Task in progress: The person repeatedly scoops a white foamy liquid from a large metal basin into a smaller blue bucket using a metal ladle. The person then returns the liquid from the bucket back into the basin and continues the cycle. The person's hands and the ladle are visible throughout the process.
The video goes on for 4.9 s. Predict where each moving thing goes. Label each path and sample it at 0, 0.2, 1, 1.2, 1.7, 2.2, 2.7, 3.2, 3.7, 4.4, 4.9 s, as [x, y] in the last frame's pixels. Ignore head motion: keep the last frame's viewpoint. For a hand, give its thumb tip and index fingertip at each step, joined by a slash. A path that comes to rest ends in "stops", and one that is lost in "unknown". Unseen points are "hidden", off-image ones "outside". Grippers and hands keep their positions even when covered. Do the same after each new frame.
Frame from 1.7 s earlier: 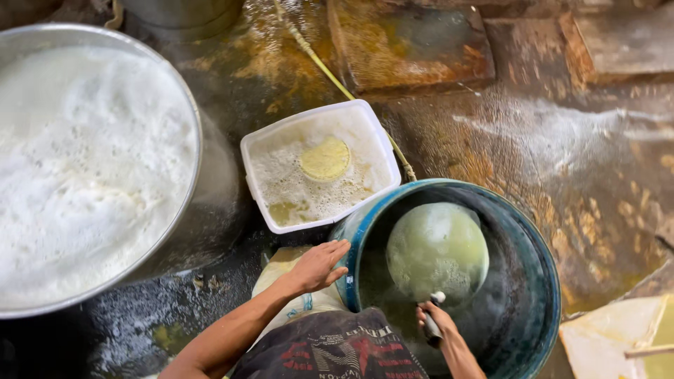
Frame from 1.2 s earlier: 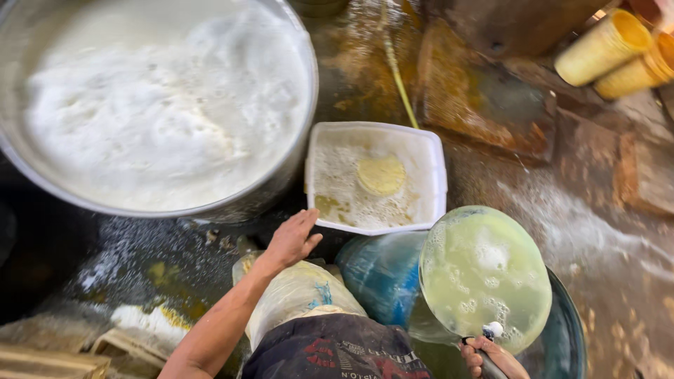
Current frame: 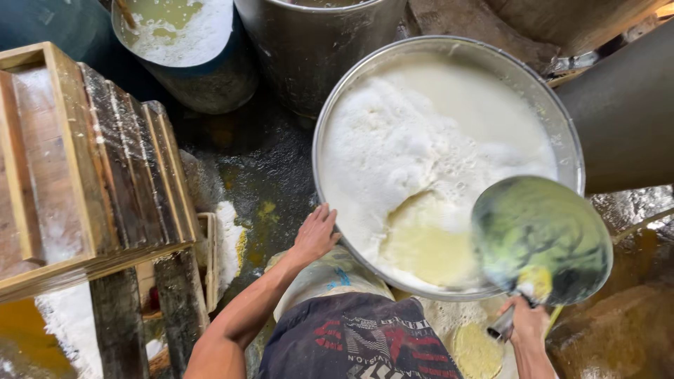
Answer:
wide metal ladle: [540, 242] [562, 203] [425, 89] [406, 102] [441, 155] [509, 207] [486, 171] [415, 93] [416, 139] [513, 198] [497, 184]
left hand: [339, 236]/[334, 210] [342, 235]/[332, 207] [329, 247]/[308, 217] [331, 247]/[311, 215] [341, 247]/[324, 214] [340, 250]/[328, 216] [337, 253]/[324, 220] [334, 256]/[320, 223] [338, 254]/[324, 220] stops
right hand: [510, 301]/[515, 297] [547, 255]/[573, 247] [437, 110]/[440, 108] [421, 120]/[439, 98] [454, 177]/[475, 150] [518, 248]/[528, 236] [474, 211]/[475, 215] [430, 126]/[435, 114] [434, 157]/[445, 129] [523, 234]/[534, 222] [489, 225]/[488, 229]

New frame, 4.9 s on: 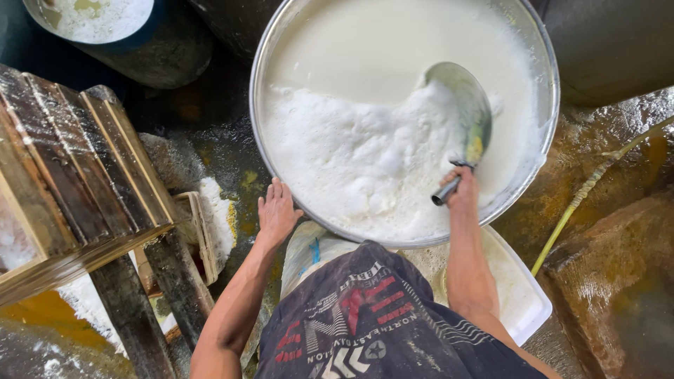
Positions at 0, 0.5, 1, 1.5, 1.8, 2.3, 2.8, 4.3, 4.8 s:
wide metal ladle: [463, 114] [388, 22] [344, 69] [423, 101] [477, 132] [461, 117] [397, 28] [484, 149] [456, 90]
right hand: [458, 161]/[458, 165] [400, 70]/[403, 66] [367, 86]/[376, 49] [445, 124]/[464, 95] [492, 175]/[503, 155] [451, 169]/[453, 177] [402, 77]/[403, 81] [485, 203]/[496, 187] [444, 139]/[445, 144]

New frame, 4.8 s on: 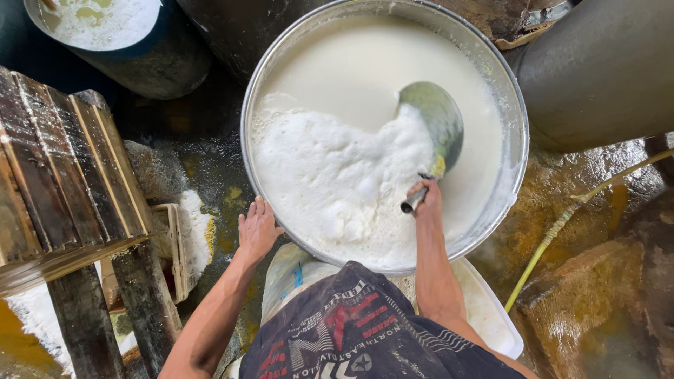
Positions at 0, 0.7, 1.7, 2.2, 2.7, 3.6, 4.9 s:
wide metal ladle: [436, 127] [339, 65] [443, 168] [439, 159] [393, 70] [368, 121] [394, 98]
right hand: [423, 172]/[424, 177] [359, 87]/[373, 68] [455, 205]/[471, 187] [431, 207]/[431, 211] [396, 114]/[397, 116] [386, 140]/[402, 111] [394, 145]/[393, 147]

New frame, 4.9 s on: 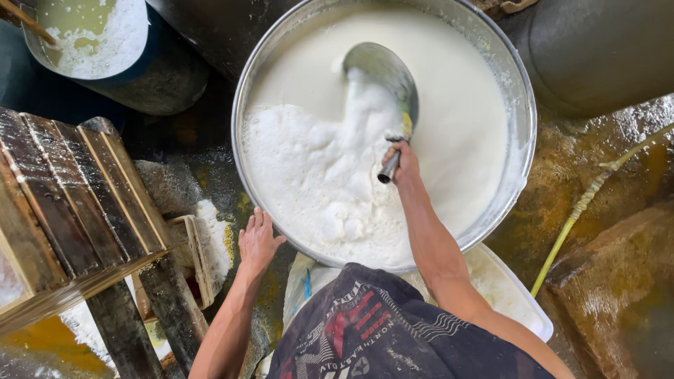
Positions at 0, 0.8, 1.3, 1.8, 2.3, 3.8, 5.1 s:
wide metal ladle: [386, 87] [342, 113] [397, 147] [395, 210] [471, 349] outside [397, 190]
left hand: [283, 239]/[266, 211] [283, 241]/[265, 214] [286, 231]/[271, 207] [282, 236]/[274, 209] [334, 321]/[351, 300] outside [300, 237]/[302, 216]
right hand: [392, 136]/[392, 138] [363, 132]/[375, 101] [399, 163]/[424, 139] [398, 233]/[431, 212] outside outside [386, 239]/[384, 244]

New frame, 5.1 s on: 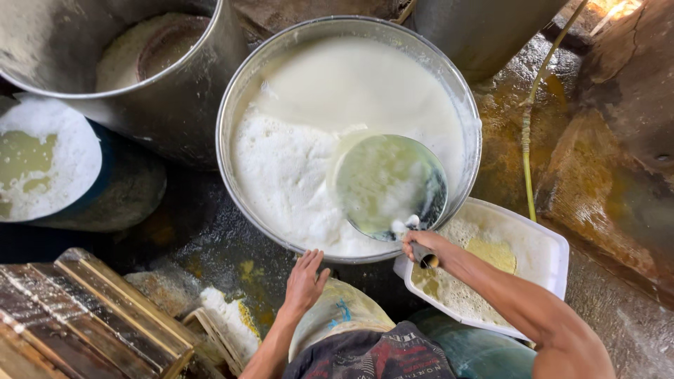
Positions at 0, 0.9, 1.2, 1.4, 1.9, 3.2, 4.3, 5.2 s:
wide metal ladle: [392, 188] outside outside outside outside [406, 193] [323, 77] [350, 131]
left hand: [327, 271]/[319, 251] outside/[517, 374] outside outside outside/[514, 366] [305, 251]/[288, 230] [303, 251]/[276, 242] [310, 241]/[283, 228]
right hand: [405, 237]/[405, 241] outside outside outside outside [411, 240]/[412, 246] [345, 107]/[348, 103] [376, 142]/[379, 109]

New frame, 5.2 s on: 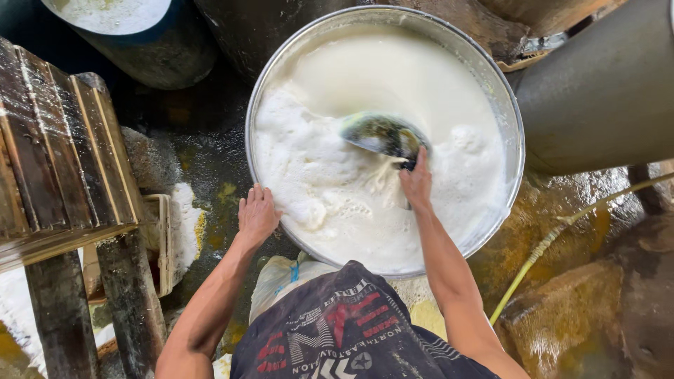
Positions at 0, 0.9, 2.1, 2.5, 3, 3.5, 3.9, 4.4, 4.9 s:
wide metal ladle: [386, 140] [432, 155] [368, 141] [433, 190] [431, 176] [384, 80] [326, 97] [381, 143] [448, 204]
left hand: [282, 212]/[267, 185] [278, 222]/[265, 195] [283, 214]/[263, 190] [283, 216]/[267, 188] [281, 219]/[266, 194] [276, 221]/[258, 197] [275, 221]/[254, 199] [279, 216]/[260, 194] [277, 217]/[264, 191]
right hand: [402, 167]/[426, 139] [416, 204]/[416, 208] [387, 171]/[404, 141] [437, 231]/[458, 214] [415, 225]/[414, 230] [384, 129]/[388, 126] [350, 126]/[366, 98] [397, 171]/[416, 143] [445, 249]/[465, 235]

